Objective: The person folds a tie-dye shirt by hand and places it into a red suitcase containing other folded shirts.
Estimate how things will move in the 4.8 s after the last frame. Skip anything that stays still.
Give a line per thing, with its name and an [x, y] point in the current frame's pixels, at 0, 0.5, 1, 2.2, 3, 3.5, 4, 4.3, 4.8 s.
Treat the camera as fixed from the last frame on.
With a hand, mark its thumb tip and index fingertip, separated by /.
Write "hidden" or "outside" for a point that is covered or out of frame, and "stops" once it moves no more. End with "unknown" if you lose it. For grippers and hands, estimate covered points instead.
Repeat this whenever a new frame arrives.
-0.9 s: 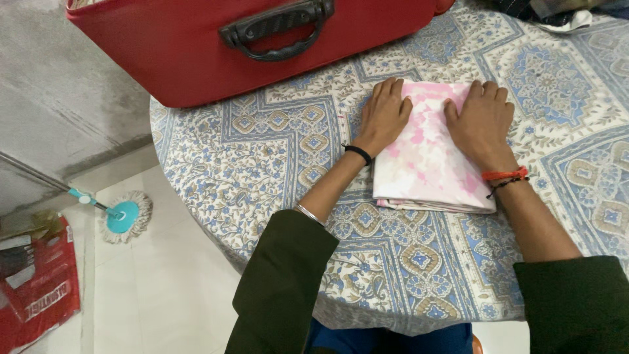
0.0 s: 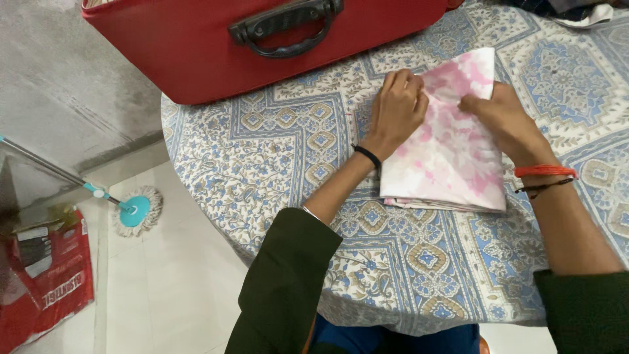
pink and white tie-dye shirt: [444, 138] [514, 86] [425, 57] [442, 110] [444, 115] [440, 114] stops
left hand: [422, 92]/[420, 85] [472, 75]/[477, 75] [409, 88]/[417, 61] [369, 81]/[401, 87] [371, 78]/[393, 91] [372, 80]/[395, 92] [373, 81]/[393, 92] [370, 82]/[379, 94] [372, 81]/[392, 90]
right hand: [462, 103]/[459, 102] [559, 50]/[578, 23] [425, 100]/[434, 76] [501, 97]/[511, 122] [508, 106]/[521, 81] [505, 107]/[509, 69] [504, 104]/[514, 65] [506, 102]/[516, 66] [503, 103]/[511, 68]

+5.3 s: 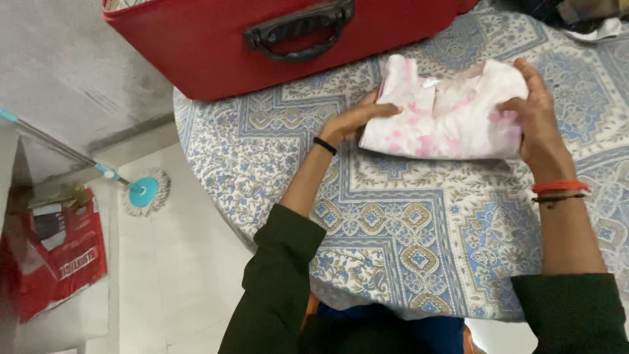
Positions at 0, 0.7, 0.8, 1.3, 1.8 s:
pink and white tie-dye shirt: [445, 114] outside outside outside outside
left hand: [400, 112]/[385, 85] outside outside outside outside
right hand: [503, 109]/[515, 65] outside outside outside outside

